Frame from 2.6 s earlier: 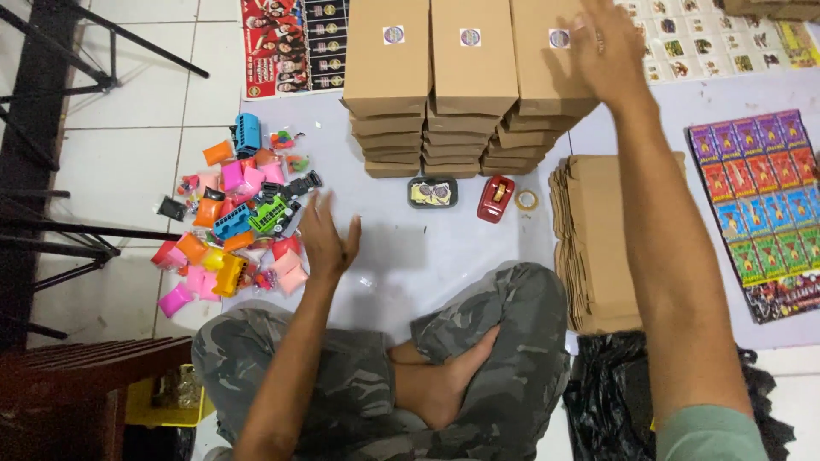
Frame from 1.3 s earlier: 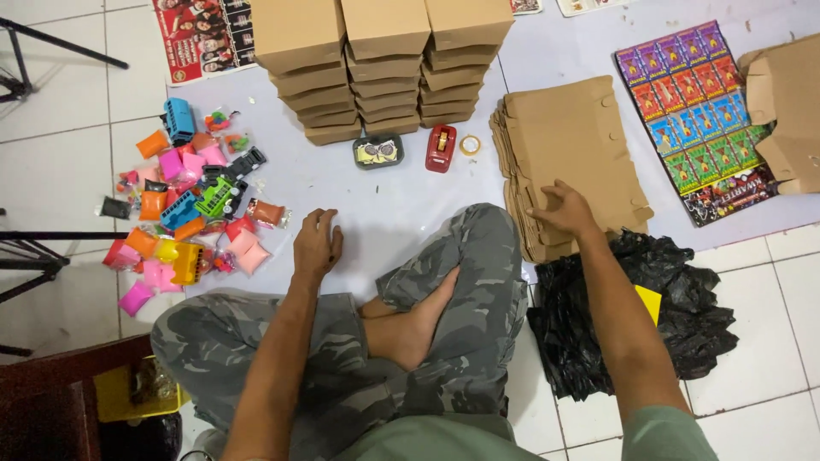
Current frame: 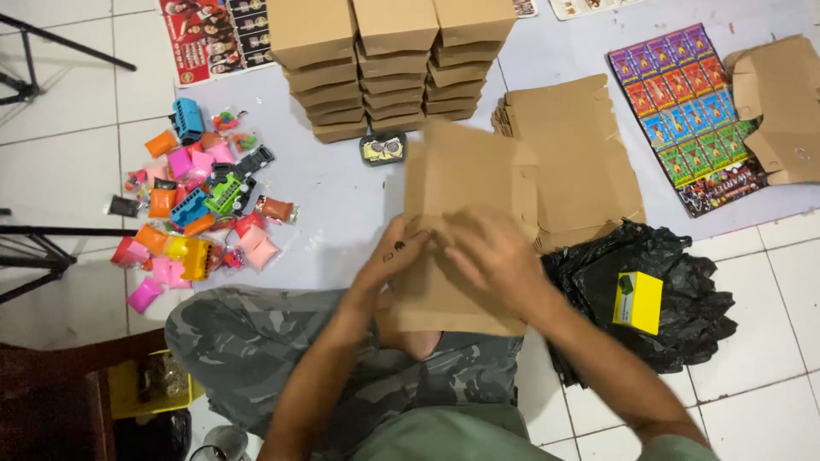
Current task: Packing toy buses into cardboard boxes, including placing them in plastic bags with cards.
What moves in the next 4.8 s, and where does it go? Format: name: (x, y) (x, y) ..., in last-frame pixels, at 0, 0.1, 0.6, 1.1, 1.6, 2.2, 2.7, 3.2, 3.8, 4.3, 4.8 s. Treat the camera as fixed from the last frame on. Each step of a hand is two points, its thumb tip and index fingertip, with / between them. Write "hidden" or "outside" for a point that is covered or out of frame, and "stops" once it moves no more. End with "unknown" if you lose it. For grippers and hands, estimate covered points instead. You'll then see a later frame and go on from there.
brown cardboard box blank with round sticker: (466, 220) (455, 229) (407, 226) (349, 184) (333, 204) (344, 264) (351, 256) (344, 260) (344, 263) (358, 276) (370, 262)
left hand: (426, 225)/(429, 222) (413, 228)/(428, 228) (388, 187)/(410, 141) (418, 201)/(419, 198) (396, 200)/(407, 200) (406, 255)/(408, 217) (381, 277)/(378, 245) (437, 265)/(421, 220) (445, 288)/(429, 240) (448, 266)/(437, 240) (426, 275)/(423, 263)
right hand: (452, 249)/(451, 230) (456, 234)/(457, 187) (463, 201)/(448, 192) (448, 183)/(442, 175) (453, 183)/(451, 190) (441, 204)/(443, 206) (442, 204)/(442, 210) (446, 211)/(445, 215) (437, 224)/(440, 227) (438, 223)/(436, 221) (447, 226)/(438, 216)

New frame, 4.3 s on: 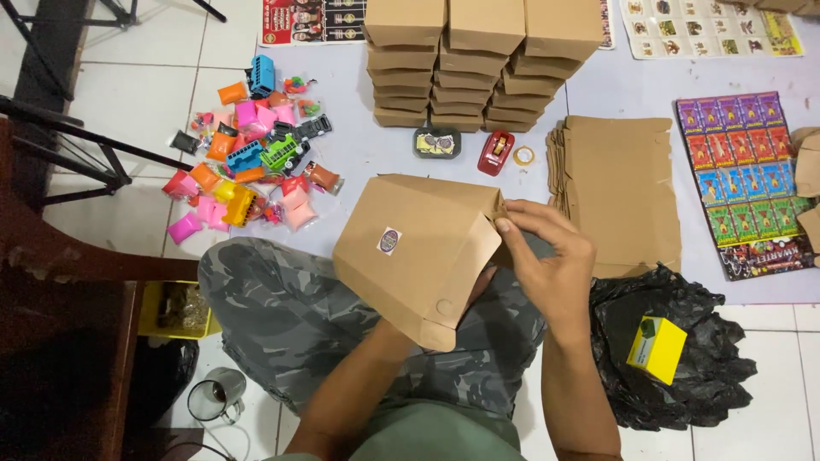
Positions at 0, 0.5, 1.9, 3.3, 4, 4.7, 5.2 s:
brown cardboard box blank with round sticker: (420, 250) (426, 243) (527, 252) (539, 212) (542, 219) (544, 230) (526, 225)
left hand: (492, 265)/(482, 240) (458, 273)/(455, 262) (462, 240)/(462, 221) (468, 209)/(464, 202) (475, 210)/(473, 208) (477, 211)/(476, 212) (483, 220)/(479, 199)
right hand: (500, 219)/(499, 216) (510, 223)/(504, 211) (557, 261)/(563, 254) unknown

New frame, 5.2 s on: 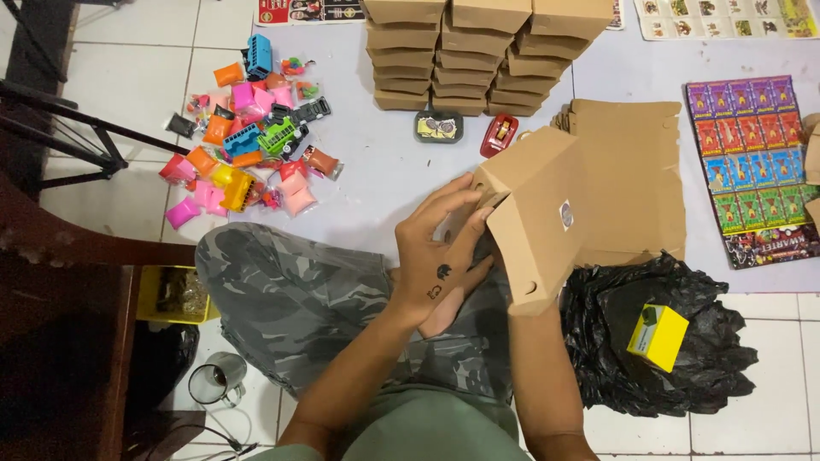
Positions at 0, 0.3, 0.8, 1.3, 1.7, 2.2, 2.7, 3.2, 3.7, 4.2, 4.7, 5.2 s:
brown cardboard box blank with round sticker: (532, 215) (529, 237) (508, 212) (518, 186) (515, 183) (485, 227) (468, 193) (448, 194) (446, 194) (440, 213) (425, 218) (426, 217)
left hand: (487, 210)/(483, 188) (483, 217)/(482, 204) (480, 215)/(484, 203) (488, 230)/(465, 191) (485, 241)/(453, 189) (408, 225)/(404, 194) (403, 234)/(399, 205) (406, 217)/(383, 191) (503, 251)/(499, 261) (487, 228)/(490, 233) (489, 228)/(495, 232) (490, 227)/(494, 227)
right hand: (527, 245)/(524, 235) (496, 211)/(495, 205) (479, 194)/(476, 193) (479, 173)/(499, 177) (468, 192)/(477, 209) (527, 190)/(527, 195) (538, 217)/(531, 237) (534, 208)/(529, 216) (510, 206)/(513, 221) (497, 217)/(498, 223) (510, 214)/(509, 222) (511, 217)/(511, 224)

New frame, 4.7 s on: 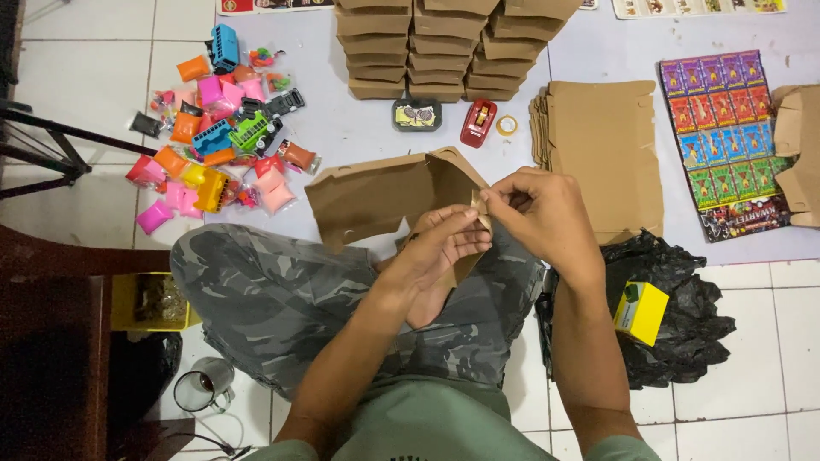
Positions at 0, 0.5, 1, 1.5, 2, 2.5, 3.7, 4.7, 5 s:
brown cardboard box blank with round sticker: (407, 205) (408, 204) (465, 200) (479, 213) (489, 213) (500, 212) (516, 171) (460, 161) (465, 162)
left hand: (472, 212)/(478, 216) (474, 211)/(478, 211) (530, 248)/(532, 244) (528, 268)/(525, 268) (529, 269)/(524, 273) (538, 282)/(537, 267) (450, 183)/(448, 202) (433, 186)/(434, 197) (436, 189)/(435, 199)
right hand: (492, 197)/(492, 205) (494, 199)/(494, 207) (546, 244)/(543, 244) (548, 266)/(542, 273) (546, 266)/(545, 271) (544, 270)/(546, 285) (449, 246)/(472, 208) (455, 189)/(462, 183) (455, 187)/(464, 181)

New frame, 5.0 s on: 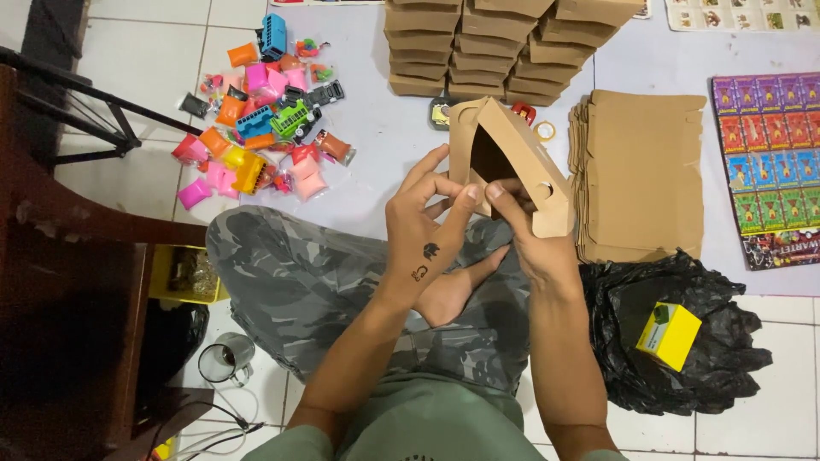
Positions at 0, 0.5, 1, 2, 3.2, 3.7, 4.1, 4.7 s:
brown cardboard box blank with round sticker: (505, 160) (508, 163) (506, 161) (541, 178) (532, 171) (501, 176) (473, 194) (455, 161)
left hand: (475, 185)/(472, 196) (476, 185)/(473, 196) (477, 186)/(474, 196) (504, 215)/(502, 192) (496, 222)/(497, 210) (458, 206)/(428, 154) (426, 190)/(424, 172) (402, 177)/(398, 150)
right hand: (491, 186)/(500, 180) (489, 191)/(497, 187) (490, 192)/(498, 188) (508, 204)/(502, 198) (511, 192)/(497, 194) (469, 239)/(485, 246) (458, 267)/(471, 268) (437, 262)/(446, 259)

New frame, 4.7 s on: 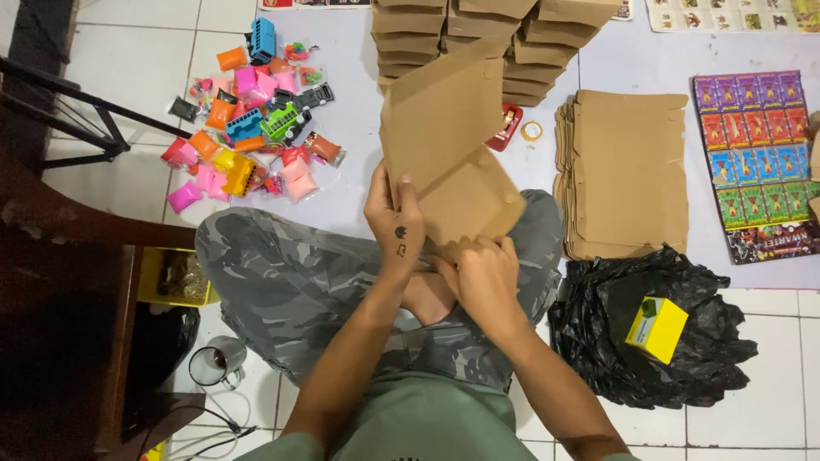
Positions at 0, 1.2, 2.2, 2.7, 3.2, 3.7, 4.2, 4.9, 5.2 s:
brown cardboard box blank with round sticker: (451, 160) (473, 175) (476, 209) (474, 210) (478, 203) (486, 203) (488, 205) (472, 187) (480, 179)
left hand: (398, 176)/(394, 149) (428, 170)/(433, 164) (449, 181)/(451, 182) (446, 181)/(453, 184) (463, 181)/(462, 173) (480, 193)/(475, 177) (488, 209)/(476, 190) (470, 199)/(459, 206) (468, 206)/(445, 164)
right hand: (434, 261)/(443, 258) (462, 168)/(468, 173) (470, 181)/(468, 200) (473, 183)/(469, 204) (477, 178)/(468, 169) (486, 187)/(486, 181) (480, 195)/(477, 188) (466, 176)/(459, 181) (448, 181)/(462, 212)

